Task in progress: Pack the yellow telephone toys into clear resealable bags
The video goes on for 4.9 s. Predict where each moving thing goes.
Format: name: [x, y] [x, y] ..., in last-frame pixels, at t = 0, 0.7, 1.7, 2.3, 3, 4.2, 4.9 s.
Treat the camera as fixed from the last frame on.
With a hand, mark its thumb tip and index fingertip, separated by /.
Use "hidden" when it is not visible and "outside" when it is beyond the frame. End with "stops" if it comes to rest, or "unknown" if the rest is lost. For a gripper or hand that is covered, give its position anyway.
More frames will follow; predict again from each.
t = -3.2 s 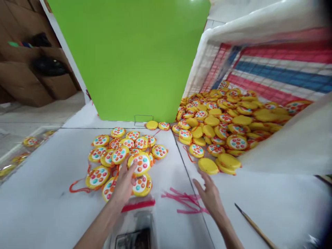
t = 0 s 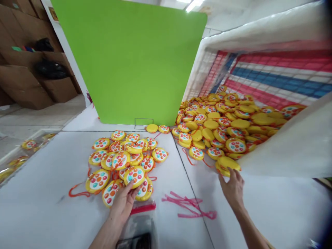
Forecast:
yellow telephone toy: [228, 164] [195, 168] [160, 191] [156, 198] [114, 158] stops
yellow telephone toy: [224, 171] [224, 171] [224, 171] [224, 171] [224, 171] [161, 186] [153, 193]
right hand: [220, 173]/[225, 166] [200, 170]/[196, 168] [167, 193]/[165, 180] [165, 194]/[161, 184] [209, 171]/[213, 165] [171, 185]/[167, 179] [162, 189]/[157, 185]

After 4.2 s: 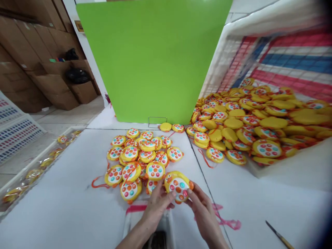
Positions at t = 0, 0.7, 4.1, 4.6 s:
yellow telephone toy: [177, 187] [170, 193] hidden hidden
yellow telephone toy: [165, 127] [165, 127] [155, 138] [154, 177]
left hand: [176, 189]/[172, 179] [175, 205]/[165, 177] [146, 160]/[148, 155] [155, 180]/[145, 167]
right hand: [188, 188]/[184, 180] [179, 190]/[173, 186] [163, 138]/[160, 142] [165, 171]/[159, 169]

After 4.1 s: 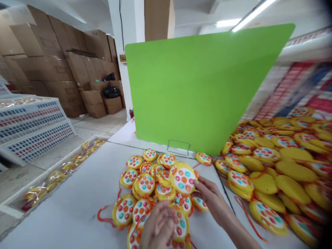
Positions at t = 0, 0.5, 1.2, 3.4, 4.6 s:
yellow telephone toy: [183, 178] outside outside [132, 171] [135, 170]
yellow telephone toy: [204, 158] [204, 158] [204, 158] [204, 158] [195, 218]
left hand: [172, 216]/[171, 200] outside/[166, 217] outside/[173, 248] [129, 171]/[126, 167] [186, 230]/[179, 211]
right hand: [192, 179]/[186, 180] [201, 247]/[187, 232] outside unknown

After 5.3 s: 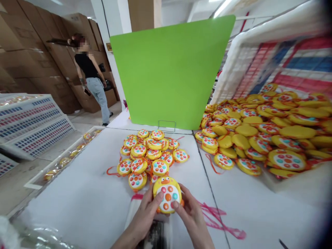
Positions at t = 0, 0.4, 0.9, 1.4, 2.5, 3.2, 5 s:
yellow telephone toy: [167, 194] [169, 206] [169, 206] hidden [167, 189] [158, 202] [158, 189]
wooden-handled pointed tool: [283, 244] [283, 244] [283, 244] [283, 244] [283, 244] [283, 244] [225, 212]
left hand: [161, 189]/[162, 181] [172, 210]/[166, 191] [172, 221]/[167, 192] [153, 225]/[158, 209] [150, 218]/[147, 194] [152, 208]/[150, 188] [157, 191]/[157, 179]
right hand: [176, 197]/[176, 182] [178, 201]/[173, 193] [175, 201]/[171, 197] unknown

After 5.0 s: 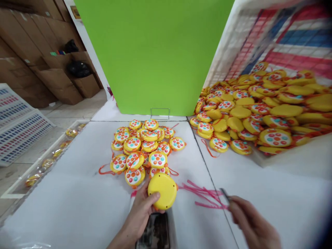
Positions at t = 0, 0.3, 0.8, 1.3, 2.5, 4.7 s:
yellow telephone toy: [162, 191] [157, 186] [154, 185] [153, 186] [158, 193] [166, 223]
wooden-handled pointed tool: [228, 199] [177, 196] [174, 200] [173, 204] [256, 210] [256, 210]
left hand: [160, 191]/[157, 176] [156, 187]/[153, 173] [153, 187]/[149, 173] [152, 189]/[149, 173] [154, 191]/[153, 177] [150, 209]/[155, 210]
right hand: [220, 208]/[218, 198] [177, 194]/[173, 195] [171, 192]/[171, 201] [170, 195]/[170, 205] [242, 187]/[246, 182] [172, 215]/[167, 209]

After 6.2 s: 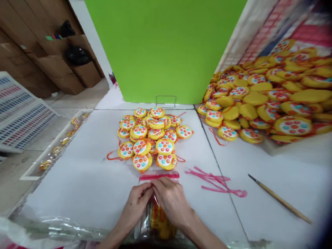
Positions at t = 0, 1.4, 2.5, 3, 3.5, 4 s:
yellow telephone toy: [165, 146] [165, 146] [165, 146] [165, 147] [176, 172] [180, 203]
left hand: [155, 188]/[160, 191] [147, 189]/[147, 191] [125, 196]/[129, 188] [163, 195]/[163, 189] [161, 197]/[165, 192] [158, 194]/[163, 186]
right hand: [156, 188]/[154, 190] [180, 189]/[180, 193] unknown

